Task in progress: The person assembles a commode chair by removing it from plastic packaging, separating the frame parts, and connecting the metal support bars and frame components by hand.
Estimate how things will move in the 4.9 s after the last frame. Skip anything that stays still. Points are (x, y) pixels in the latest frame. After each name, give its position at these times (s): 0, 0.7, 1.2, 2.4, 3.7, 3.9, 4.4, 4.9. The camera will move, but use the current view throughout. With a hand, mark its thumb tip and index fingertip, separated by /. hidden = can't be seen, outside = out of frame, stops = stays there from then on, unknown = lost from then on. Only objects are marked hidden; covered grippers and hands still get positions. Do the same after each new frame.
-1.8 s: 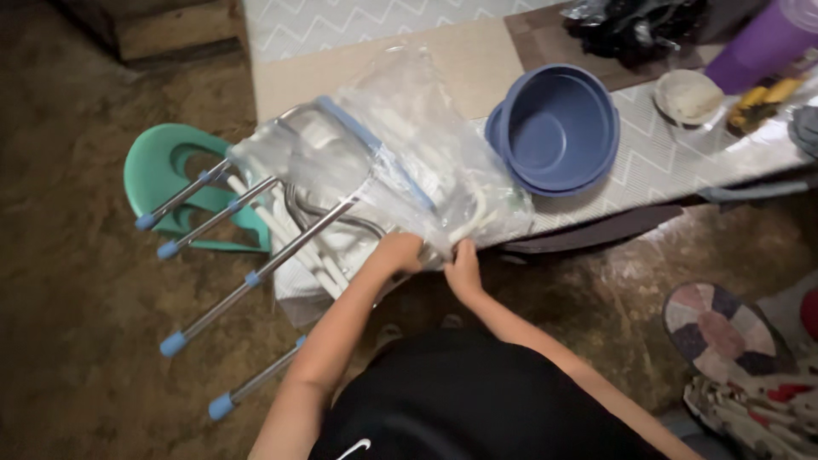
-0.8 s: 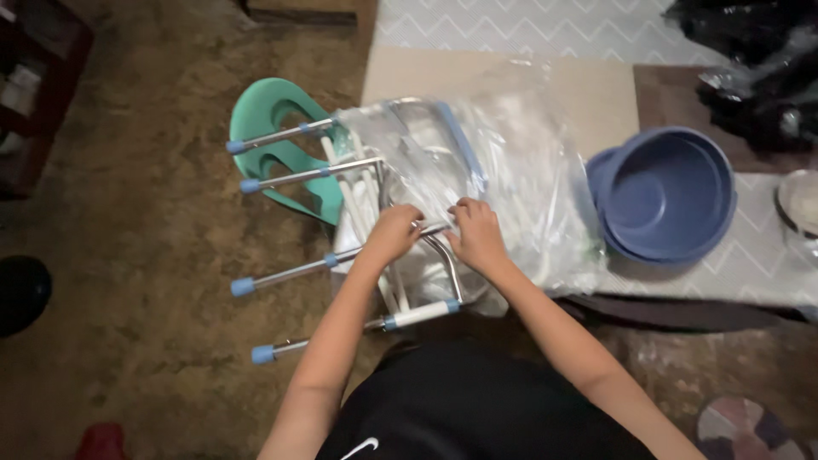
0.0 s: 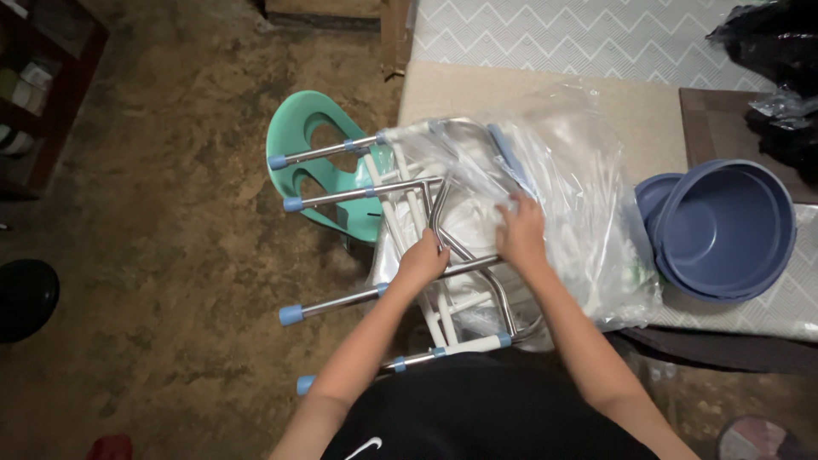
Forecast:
clear plastic packaging bag: (556, 211) (544, 193) (544, 193) (544, 193) (544, 193) (544, 193) (555, 181) (559, 169)
chrome side frame with blue armrest and feet: (435, 224) (441, 182) stops
chrome side frame with white sleeves and blue armrest: (454, 249) (445, 208) (441, 214) (450, 198) (453, 201) (454, 204) (447, 197) (447, 192)
white tubular commode seat frame: (486, 236) (466, 203) (465, 214) (466, 208) (485, 219) (482, 216) (478, 204) (478, 195)
left hand: (448, 249)/(431, 242) (437, 285)/(422, 292) (425, 322)/(414, 331) (436, 268)/(429, 256) (423, 296)/(428, 274) (426, 275)/(425, 280) (414, 270)/(419, 267) (399, 265)/(406, 271)
right hand: (506, 225)/(500, 207) (476, 310)/(473, 299) (454, 320)/(455, 302) (454, 309)/(460, 287) (456, 311)/(455, 285) (454, 307)/(452, 281) (531, 287)/(528, 249) (533, 281)/(578, 240)

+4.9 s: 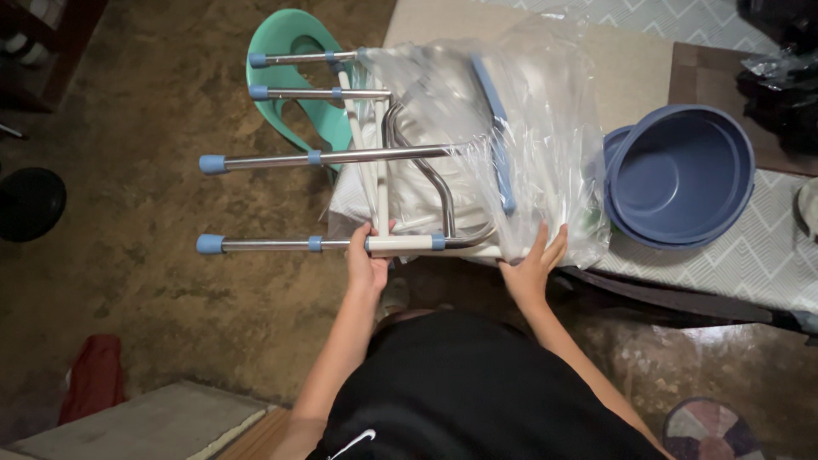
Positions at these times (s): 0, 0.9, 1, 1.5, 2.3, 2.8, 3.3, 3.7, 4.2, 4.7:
clear plastic packaging bag: (524, 141) (495, 164) (495, 164) (495, 164) (495, 164) (494, 179) (516, 169) (528, 181) (540, 198) (575, 196)
chrome side frame with white sleeves and blue armrest: (415, 156) (417, 156) (416, 157) (417, 164) (401, 186) (402, 190) (411, 195) stops
white tubular commode seat frame: (441, 160) (443, 169) (443, 170) (444, 180) (432, 191) (433, 191) (445, 197) stops
left hand: (365, 226)/(372, 232) (368, 228)/(378, 233) (370, 229)/(380, 233) (360, 233)/(370, 237) (353, 264)/(347, 243) (361, 275)/(364, 288) (387, 246)/(384, 246) (392, 189)/(393, 185) (402, 191)/(400, 181) (336, 183)/(344, 175)
right hand: (500, 260)/(548, 222) (390, 236)/(384, 236) (385, 237)/(377, 236) (371, 243)/(365, 240) (414, 297)/(410, 289) (474, 285)/(482, 282) (488, 282)/(509, 285) (480, 246)/(487, 223) (482, 170)/(478, 165) (367, 181)/(370, 161)

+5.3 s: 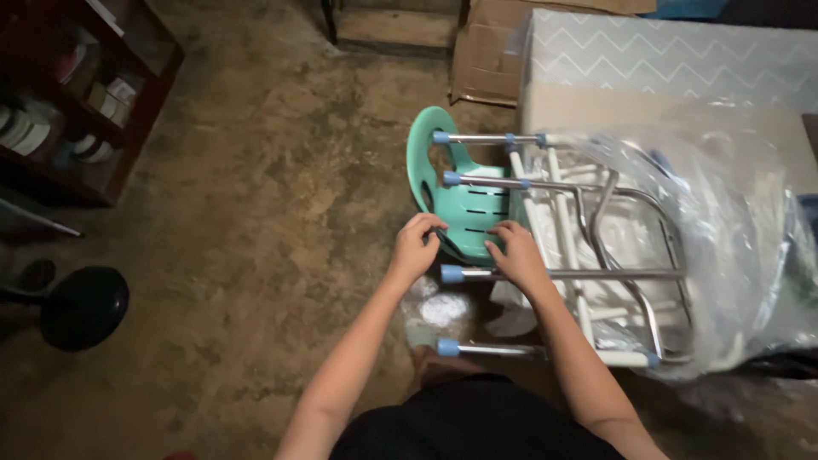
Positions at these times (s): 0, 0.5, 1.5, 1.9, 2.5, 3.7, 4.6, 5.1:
clear plastic packaging bag: (729, 236) (729, 236) (729, 236) (729, 236) (758, 197) (736, 224) (727, 212) (737, 206)
chrome side frame with white sleeves and blue armrest: (601, 253) (601, 253) (601, 253) (601, 253) (659, 216) (646, 226) (632, 166) (635, 147)
left hand: (433, 234)/(442, 227) (426, 195)/(437, 192) (480, 99)/(488, 100) (539, 106)/(542, 108) (590, 148)/(587, 149) (611, 145)/(610, 150) (645, 116)/(656, 120) (673, 99)/(680, 104)
right hand: (490, 243)/(492, 232) (464, 201)/(468, 190) (511, 160)/(517, 165) (531, 138)/(541, 157) (546, 150)/(540, 156) (556, 151)/(554, 157) (535, 104)/(535, 107) (554, 79)/(559, 95)

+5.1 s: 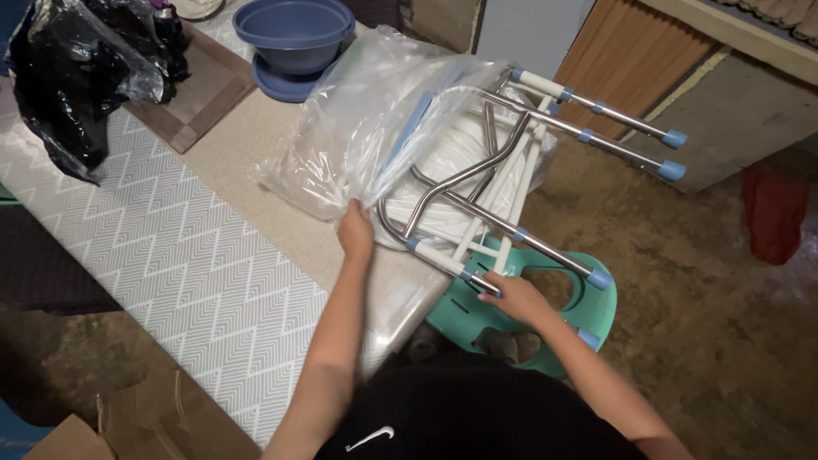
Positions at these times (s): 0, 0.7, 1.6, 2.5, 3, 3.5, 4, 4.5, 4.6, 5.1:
clear plastic packaging bag: (371, 128) (366, 127) (362, 126) (350, 130) (358, 127) (356, 133) (360, 142) stops
chrome side frame with white sleeves and blue armrest: (473, 179) (476, 182) (476, 182) (474, 179) (477, 179) (477, 186) (466, 187) (479, 191) (480, 190) (458, 213)
white tubular commode seat frame: (447, 166) (447, 166) (447, 166) (447, 166) (447, 166) (447, 166) (442, 174) (451, 180) (449, 179) (432, 205)
left hand: (364, 208)/(360, 202) (379, 216)/(365, 199) (355, 189)/(353, 183) (363, 237)/(350, 226) (362, 236)/(351, 227) (370, 231)/(344, 217) (390, 247)/(382, 244) (405, 248)/(411, 244) (407, 251)/(411, 246) (386, 297)/(390, 287)
right hand: (477, 300)/(481, 282) (495, 301)/(495, 284) (429, 272)/(439, 255) (431, 263)/(443, 252) (428, 266)/(439, 254) (432, 284)/(432, 257) (471, 341)/(469, 335) (527, 299)/(508, 295) (547, 301)/(519, 297) (526, 323)/(509, 328)

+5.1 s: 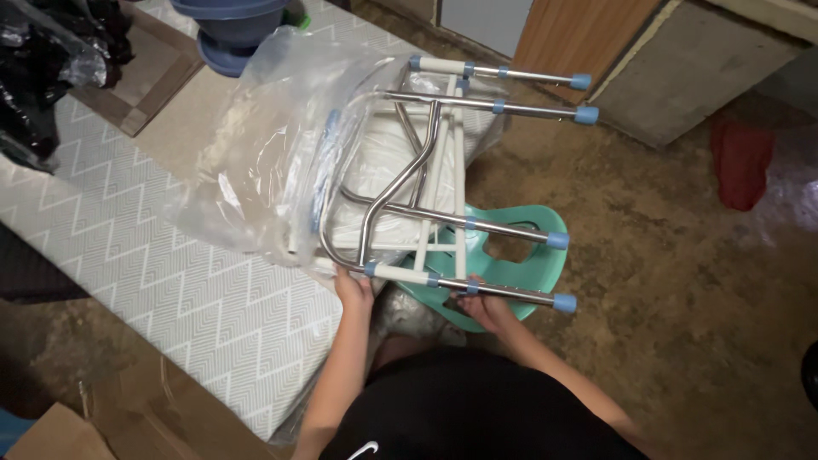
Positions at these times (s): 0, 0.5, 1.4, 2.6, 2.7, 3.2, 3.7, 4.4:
clear plastic packaging bag: (275, 147) (275, 147) (275, 147) (269, 157) (269, 148) (253, 158) (251, 164) (247, 153)
chrome side frame with blue armrest and feet: (419, 160) (419, 160) (419, 160) (419, 160) (419, 160) (419, 160) (419, 160) (410, 173)
chrome side frame with white sleeves and blue armrest: (406, 172) (415, 179) (421, 183) (407, 179) (407, 179) (406, 182) (401, 187) (398, 186)
white tubular commode seat frame: (381, 166) (379, 182) (370, 191) (352, 192) (353, 189) (329, 193) (317, 208) (317, 208)
left hand: (341, 259)/(345, 250) (347, 277)/(373, 272) (398, 263)/(409, 257) (291, 258)/(299, 248) (279, 260)/(285, 248) (322, 272)/(284, 257) (306, 263)/(291, 242) (267, 205)/(260, 201)
right hand: (474, 274)/(459, 280) (479, 291)/(464, 286) (427, 284)/(430, 265) (432, 281)/(427, 254) (431, 282)/(428, 253) (425, 287)/(423, 258) (364, 320)/(365, 321) (338, 281)/(320, 264)

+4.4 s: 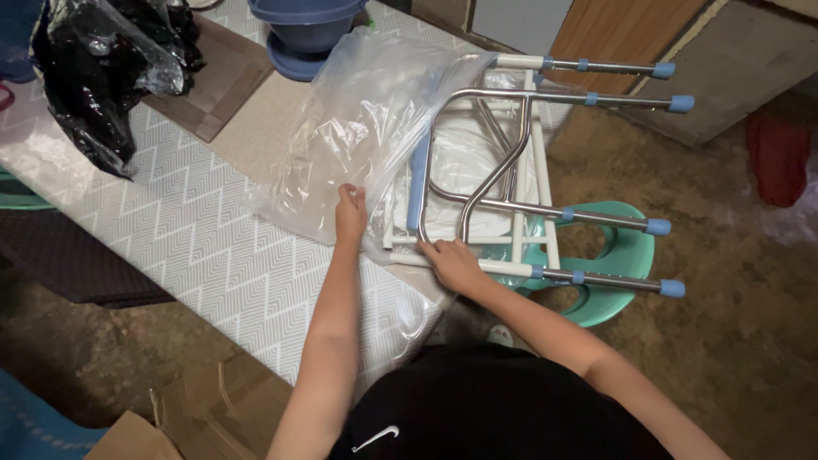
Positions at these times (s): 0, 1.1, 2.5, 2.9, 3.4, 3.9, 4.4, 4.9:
clear plastic packaging bag: (358, 134) (355, 127) (373, 120) (368, 125) (368, 117) (360, 129) stops
chrome side frame with blue armrest and feet: (511, 153) (513, 151) (522, 163) (530, 167) (543, 165) (538, 172) (541, 165) (542, 164)
chrome side frame with white sleeves and blue armrest: (498, 166) (494, 165) (509, 173) (513, 176) stops
left hand: (361, 188)/(353, 184) (359, 238)/(353, 228) (345, 174)/(328, 169) (413, 207)/(425, 188) (390, 153)/(372, 145) (453, 179)/(445, 181) (466, 195)/(434, 184) (465, 192)/(430, 184)
right hand: (437, 260)/(420, 243) (418, 251)/(420, 251) (425, 255)/(449, 225) (428, 254)/(440, 239) (450, 265)/(464, 252) (451, 267)/(467, 254) (521, 235)/(544, 229) (508, 215)/(508, 238)

